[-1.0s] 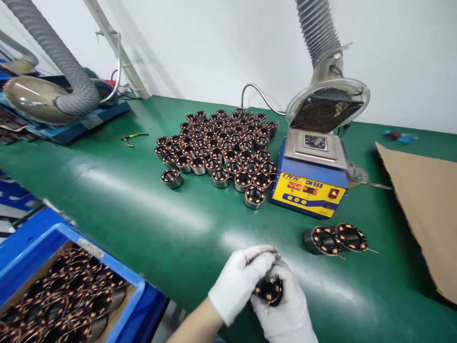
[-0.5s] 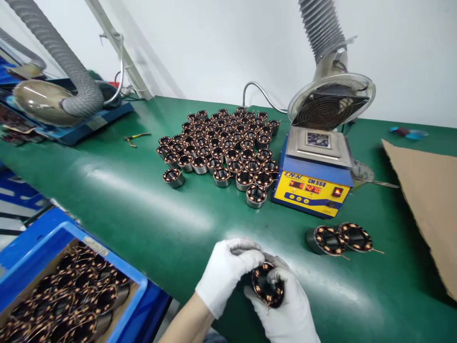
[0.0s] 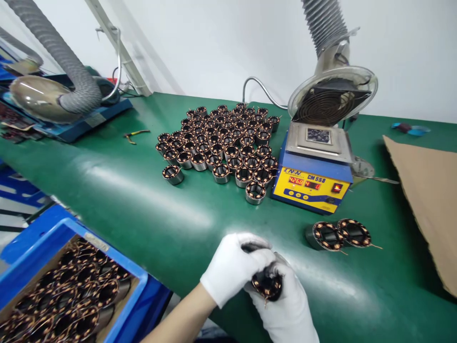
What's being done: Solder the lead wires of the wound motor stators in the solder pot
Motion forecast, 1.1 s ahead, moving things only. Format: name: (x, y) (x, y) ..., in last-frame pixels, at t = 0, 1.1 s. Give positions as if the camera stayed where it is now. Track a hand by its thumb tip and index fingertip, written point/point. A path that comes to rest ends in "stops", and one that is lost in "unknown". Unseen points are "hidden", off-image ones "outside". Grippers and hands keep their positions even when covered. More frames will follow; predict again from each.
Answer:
left hand: (273, 260)/(272, 249) (263, 249)/(261, 245)
right hand: (251, 278)/(264, 266) (252, 280)/(273, 252)

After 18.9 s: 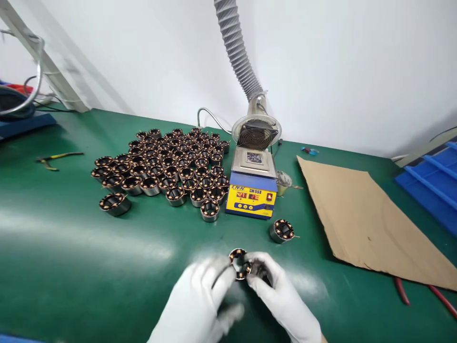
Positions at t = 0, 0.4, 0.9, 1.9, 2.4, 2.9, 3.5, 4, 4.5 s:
copper-wound motor stator: (241, 265) (236, 269) (236, 310) (230, 281) (234, 281) (230, 285) (225, 286) stops
left hand: (233, 297)/(235, 273) (227, 285)/(241, 274) (225, 310)/(244, 290) (233, 262)/(239, 260) (238, 325)/(236, 262) (226, 258)/(226, 249) (222, 248)/(221, 246) (219, 260)/(219, 259) (211, 258)/(216, 253)
right hand: (248, 273)/(243, 261) (242, 257)/(243, 259) (290, 257)/(284, 253) (235, 273)/(228, 269) (245, 258)/(219, 267) (239, 265)/(215, 279) (214, 294)/(226, 289) (212, 300)/(225, 289) (213, 299)/(224, 265)

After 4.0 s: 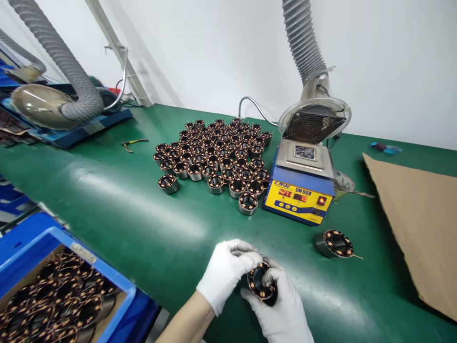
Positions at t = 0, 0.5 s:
right hand: (245, 288)/(259, 283) (247, 288)/(260, 260)

